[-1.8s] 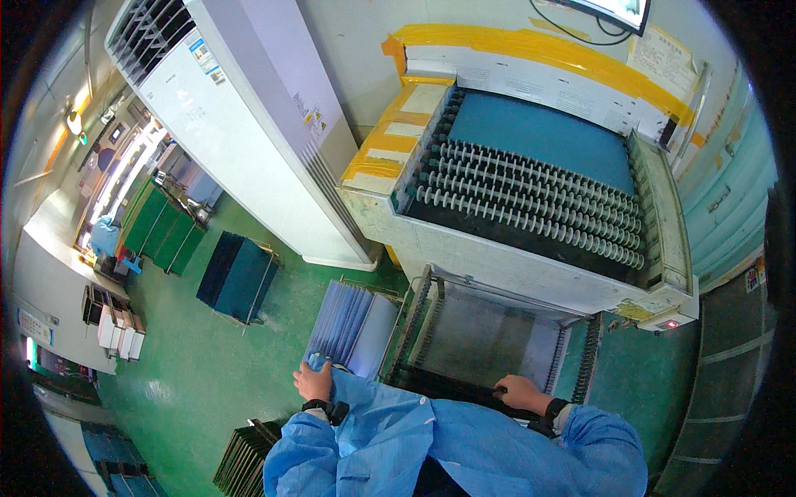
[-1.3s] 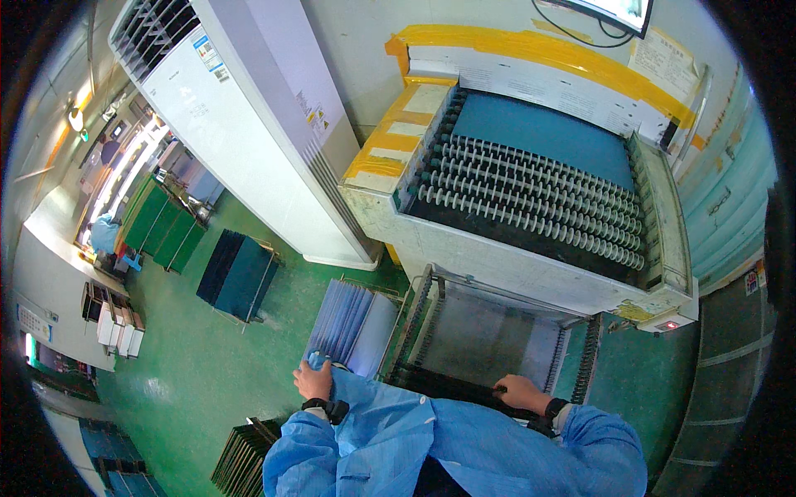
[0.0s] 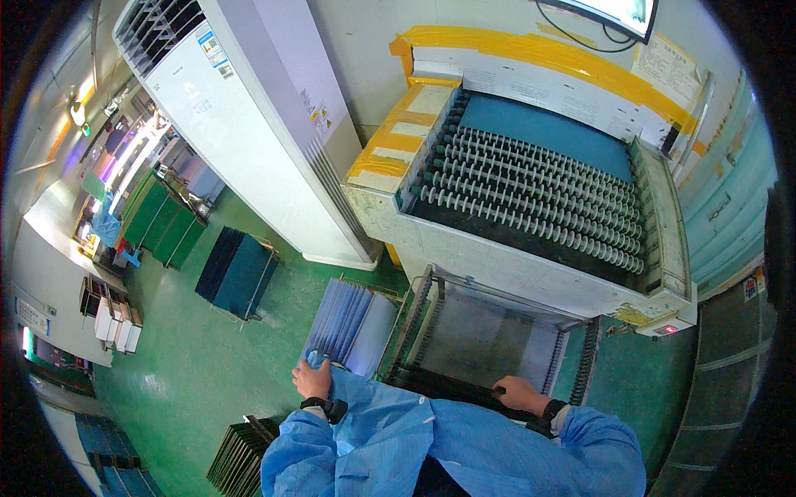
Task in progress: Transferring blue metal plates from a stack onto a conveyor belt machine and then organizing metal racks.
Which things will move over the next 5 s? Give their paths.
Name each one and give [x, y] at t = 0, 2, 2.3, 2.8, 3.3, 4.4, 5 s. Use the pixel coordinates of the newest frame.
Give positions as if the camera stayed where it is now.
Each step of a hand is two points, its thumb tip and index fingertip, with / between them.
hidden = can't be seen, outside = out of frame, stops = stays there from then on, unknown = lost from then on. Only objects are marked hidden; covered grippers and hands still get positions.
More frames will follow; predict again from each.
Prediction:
blue metal plate: hidden [468, 386] [547, 268] [538, 203] [527, 182] [530, 167] [531, 159]
right hand: [494, 396]/[495, 390] [565, 360]/[567, 346] [613, 271]/[614, 265] [580, 232]/[581, 231] [557, 217]/[546, 220] [534, 209]/[537, 190] [522, 257]/[525, 242]

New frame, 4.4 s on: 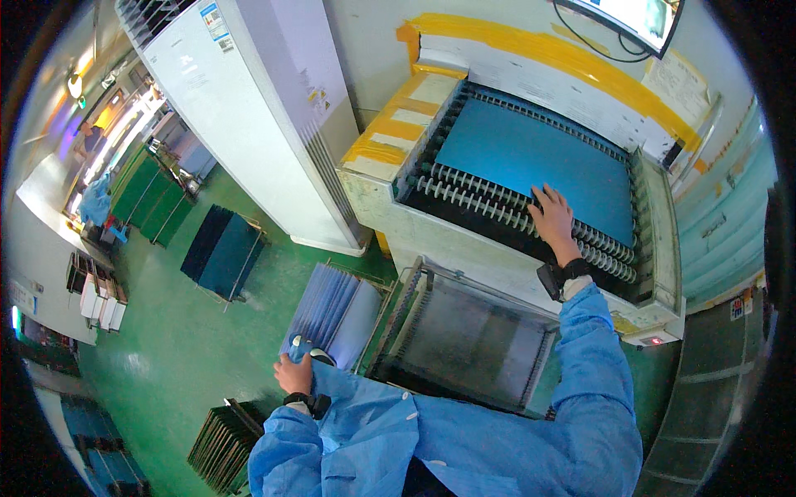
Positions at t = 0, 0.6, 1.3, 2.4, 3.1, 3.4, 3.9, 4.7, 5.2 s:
right hand: [531, 208]/[536, 190] [516, 257]/[520, 242] [468, 408]/[469, 393] [476, 400]/[470, 392] stops

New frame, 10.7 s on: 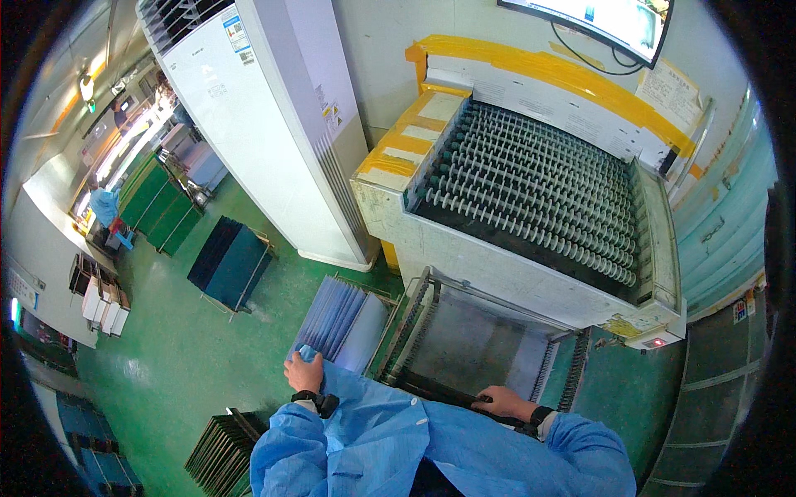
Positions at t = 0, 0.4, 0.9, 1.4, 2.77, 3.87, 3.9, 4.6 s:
blue metal plate: hidden hidden hidden hidden hidden [490, 350] [497, 334] [555, 205]
right hand: [473, 408]/[478, 400] [474, 407]/[477, 400] [473, 408]/[477, 398] [476, 407]/[477, 398] [482, 404]/[483, 400] [554, 377]/[559, 368] [561, 369]/[565, 360] [597, 244]/[597, 242]

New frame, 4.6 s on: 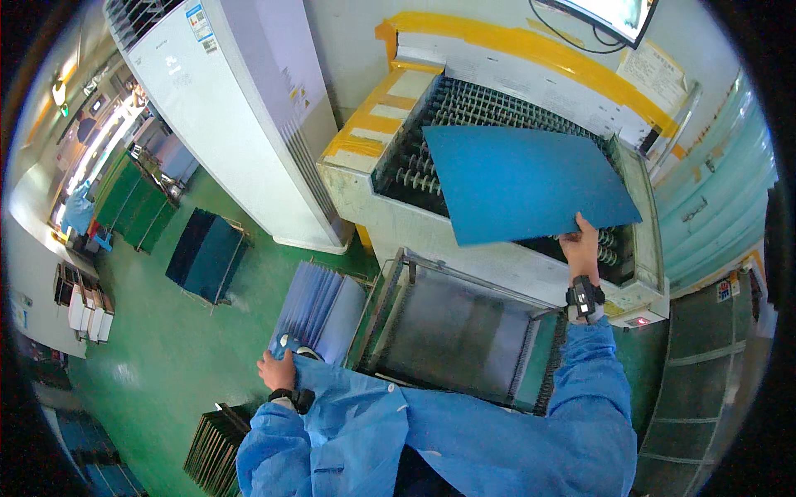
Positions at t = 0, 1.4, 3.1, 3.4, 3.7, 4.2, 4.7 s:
blue metal plate: [525, 181] [517, 129] [515, 156] stops
left hand: [289, 353]/[266, 352] [283, 369]/[262, 371] [288, 357]/[267, 357] [289, 354]/[268, 354] [290, 349]/[269, 349] stops
right hand: [570, 219]/[570, 217] [503, 166]/[509, 153] [448, 399]/[446, 386] [453, 394]/[453, 385] [458, 388]/[452, 383] [459, 389]/[464, 386] [480, 389]/[481, 382]

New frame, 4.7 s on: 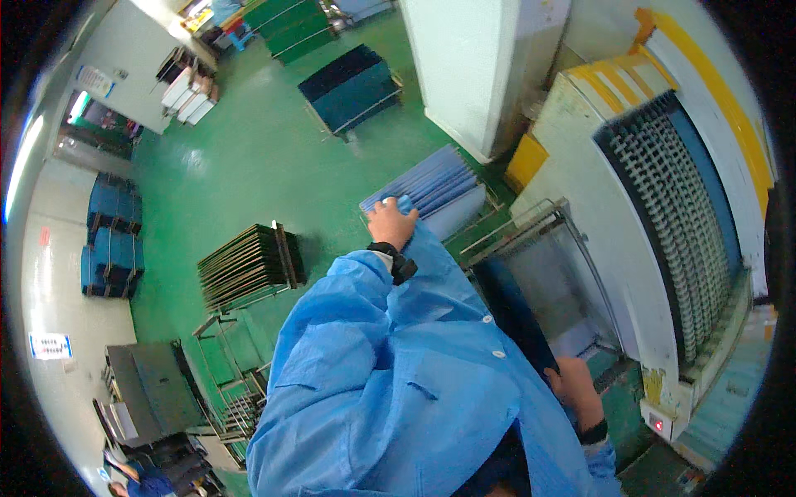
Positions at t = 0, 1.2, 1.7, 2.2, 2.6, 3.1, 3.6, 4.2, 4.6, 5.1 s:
blue metal plate: [516, 317] [665, 296] [695, 233] [700, 216] [703, 216] [707, 213] [718, 214] stops
right hand: [545, 372]/[550, 367] [695, 346]/[693, 339] [689, 291]/[688, 290] [690, 268]/[683, 263] [686, 265]/[690, 261] [677, 251]/[686, 245] [676, 258]/[685, 250] [513, 370]/[511, 358] [512, 361]/[511, 354] [507, 368]/[508, 354]

